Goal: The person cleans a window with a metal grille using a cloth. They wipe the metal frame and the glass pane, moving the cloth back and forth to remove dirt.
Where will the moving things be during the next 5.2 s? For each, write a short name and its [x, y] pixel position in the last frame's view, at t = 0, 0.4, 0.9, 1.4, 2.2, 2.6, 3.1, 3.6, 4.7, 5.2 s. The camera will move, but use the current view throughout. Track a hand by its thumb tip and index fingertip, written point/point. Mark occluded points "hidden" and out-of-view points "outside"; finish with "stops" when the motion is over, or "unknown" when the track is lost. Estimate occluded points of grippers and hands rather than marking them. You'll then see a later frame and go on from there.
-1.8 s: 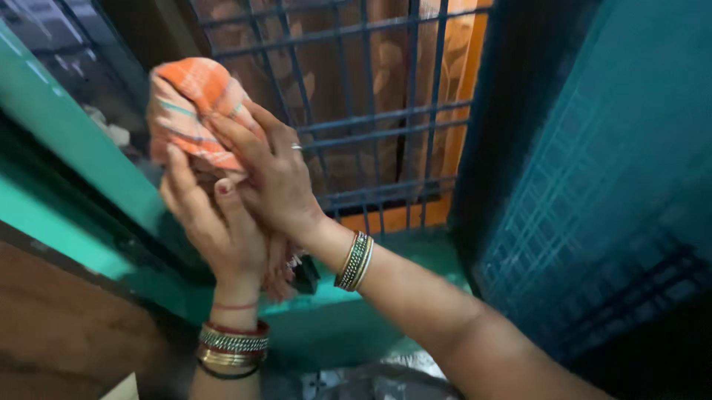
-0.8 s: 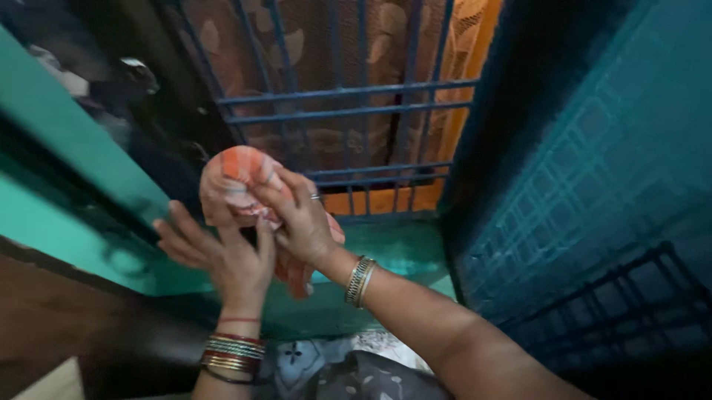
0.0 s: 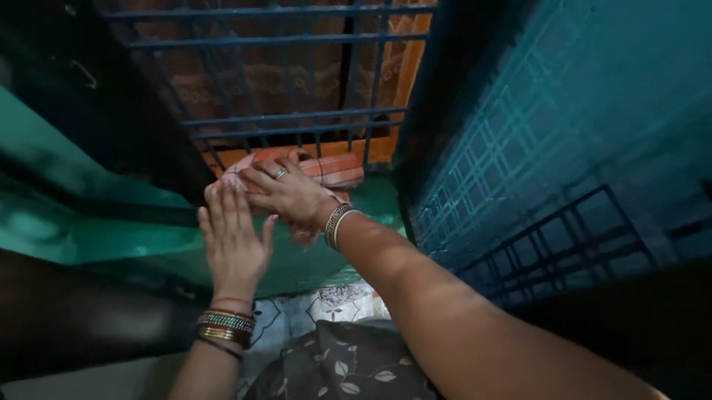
orange plaid cloth: [298, 178] [307, 168] [301, 156] [304, 154] [314, 151] [273, 140] [280, 140] [268, 142] [260, 143] [297, 156]
left hand: [272, 217]/[235, 184] [285, 205]/[249, 172] [275, 202]/[238, 166] [281, 211]/[246, 175] [284, 211]/[248, 177] [274, 204]/[253, 176] [270, 220]/[276, 199] [266, 207]/[261, 181] [274, 209]/[267, 194] [284, 214]/[258, 182]
right hand: [276, 217]/[243, 192] [282, 201]/[258, 174] [268, 177]/[243, 159] [270, 177]/[242, 160] [281, 189]/[247, 156] [246, 171]/[225, 164] [250, 163]/[218, 157] [242, 162]/[210, 143] [227, 166]/[198, 141] [272, 175]/[248, 151]

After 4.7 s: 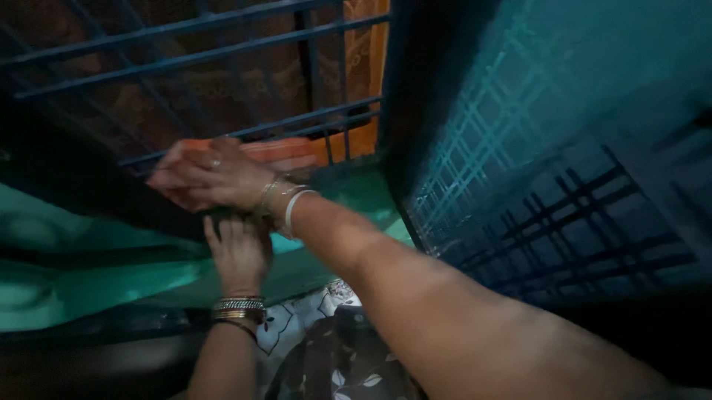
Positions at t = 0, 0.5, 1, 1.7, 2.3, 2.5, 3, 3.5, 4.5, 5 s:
orange plaid cloth: [228, 167] [272, 172] [301, 183] [288, 187] [276, 190] [266, 182] [257, 194] [265, 190] [256, 202] [256, 193]
left hand: [259, 231]/[249, 216] [271, 234]/[236, 208] [262, 250]/[233, 226] [237, 260]/[193, 245] [253, 255]/[204, 247] [260, 254]/[209, 247] [266, 249]/[218, 238] [268, 242]/[220, 229] [261, 251]/[207, 238] [267, 247]/[215, 231]
right hand: [198, 199]/[158, 181] [250, 197]/[217, 177] [295, 185]/[273, 181] [302, 223]/[253, 194] [280, 204]/[243, 194] [261, 201]/[229, 193] [236, 214]/[205, 206] [268, 190]/[251, 171] [230, 215]/[197, 196] [257, 202]/[233, 185]

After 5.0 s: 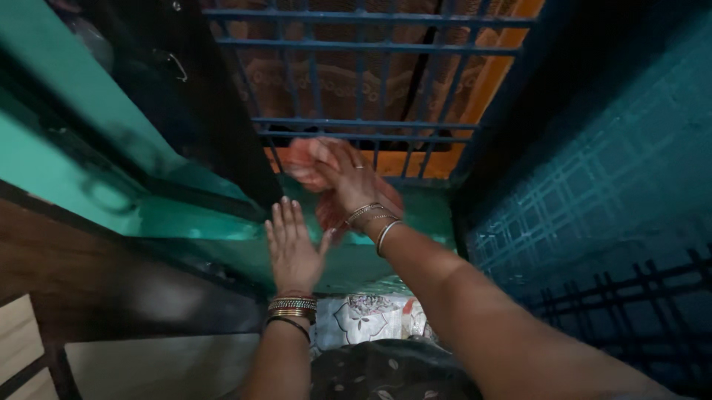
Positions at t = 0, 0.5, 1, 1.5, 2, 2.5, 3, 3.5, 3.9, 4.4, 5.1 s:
orange plaid cloth: [334, 178] [353, 184] [367, 178] [389, 184] [383, 188] [369, 183] [339, 170] [353, 190] [334, 145] [127, 89] hidden
wood-framed glass window shutter with top bolt: [590, 217] [590, 217] [590, 217] [590, 217] [590, 217] [590, 217] [590, 217] [590, 217] [590, 217] [590, 217] outside
left hand: [329, 229]/[291, 199] [341, 217]/[309, 183] [348, 208]/[322, 174] [365, 205]/[346, 170] [364, 200]/[326, 170] [349, 206]/[313, 175] [324, 201]/[298, 170] [324, 185]/[297, 154] [362, 147]/[302, 109] [254, 225]/[52, 138] unknown
right hand: [332, 186]/[317, 164] [356, 201]/[345, 172] [386, 196]/[374, 159] [397, 196]/[402, 161] [415, 170]/[414, 170] [363, 197]/[366, 169] [317, 197]/[305, 180] [322, 226]/[302, 181] [317, 212]/[313, 174] [200, 209]/[161, 135] unknown

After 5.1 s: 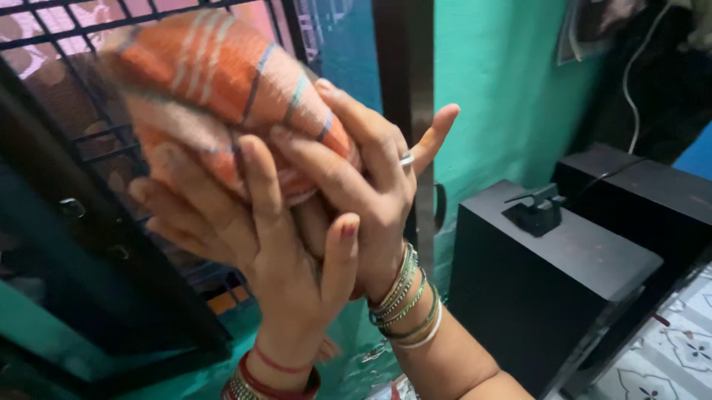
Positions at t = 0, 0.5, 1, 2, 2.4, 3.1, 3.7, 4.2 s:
orange plaid cloth: [228, 111] [241, 129] [108, 202] [167, 171] [114, 112] [102, 106] [93, 125] [50, 115]
wood-framed glass window shutter with top bolt: [373, 78] [343, 70] [242, 88] [264, 253] [245, 142] [229, 121] [210, 117] [193, 103]
wood-framed glass window shutter: [72, 272] [72, 272] [72, 272] [72, 272] [72, 272] outside outside outside
left hand: [339, 222]/[242, 147] [329, 194]/[238, 131] [161, 272]/outside [106, 150]/[78, 126] [91, 152]/[51, 132] [106, 144]/[19, 156] [106, 160]/[40, 138] [101, 153]/[65, 138]
right hand: [279, 172]/[282, 137] [271, 181]/[277, 144] [209, 197]/[180, 158] [165, 59]/[164, 51] [110, 116]/[91, 71] [112, 109]/[72, 76] [131, 119]/[94, 86] [73, 114]/[36, 84]

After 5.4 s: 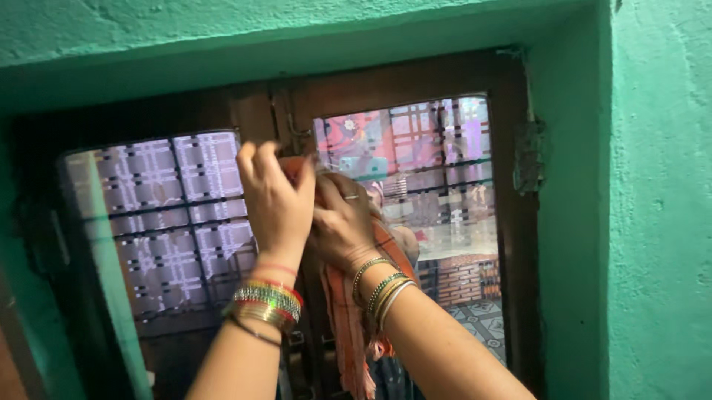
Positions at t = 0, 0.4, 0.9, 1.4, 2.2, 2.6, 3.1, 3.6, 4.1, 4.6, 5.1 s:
orange plaid cloth: [339, 256] [347, 253] [345, 244] [347, 254] [358, 220] [377, 214] [383, 191] [377, 201] [387, 204] [390, 202] [362, 213]
left hand: [312, 158]/[277, 148] [309, 129]/[284, 114] [303, 111]/[285, 104] [293, 122]/[273, 120] [365, 202]/[348, 160] [360, 245]/[342, 199] [363, 226]/[342, 190] [376, 199]/[337, 161] [366, 196]/[323, 160] [365, 227]/[306, 180] [342, 248]/[302, 178]
right hand: [300, 220]/[299, 196] [307, 208]/[307, 198] [305, 208]/[301, 191] [315, 213]/[304, 191] [360, 202]/[357, 159] [384, 191]/[374, 151] [366, 157]/[377, 107] [374, 173]/[349, 132] [381, 130]/[378, 111] [376, 156]/[380, 102] [344, 157]/[342, 111]

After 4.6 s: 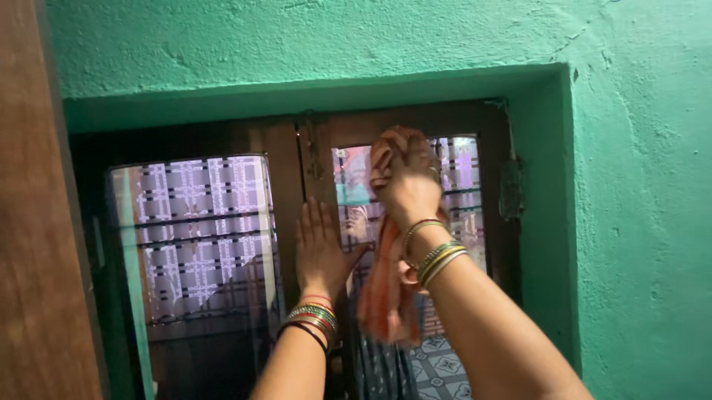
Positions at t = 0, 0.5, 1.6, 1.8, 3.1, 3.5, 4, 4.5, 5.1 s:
orange plaid cloth: [392, 222] [367, 231] [408, 213] [356, 238] [367, 243] [366, 262] [366, 249] [377, 255] [392, 232]
left hand: [368, 243]/[319, 201] [347, 261]/[316, 199] [320, 238]/[316, 184] [323, 228]/[321, 191] [338, 224]/[321, 186] [338, 228]/[317, 188] [333, 228]/[316, 186] [336, 225]/[316, 186] [326, 232]/[317, 188]
right hand: [381, 183]/[386, 140] [353, 183]/[353, 145] [381, 166]/[393, 128] [350, 182]/[348, 153] [348, 201]/[349, 188] [349, 203]/[353, 203] [374, 158]/[379, 155] [352, 217]/[360, 191] [339, 209]/[367, 165]

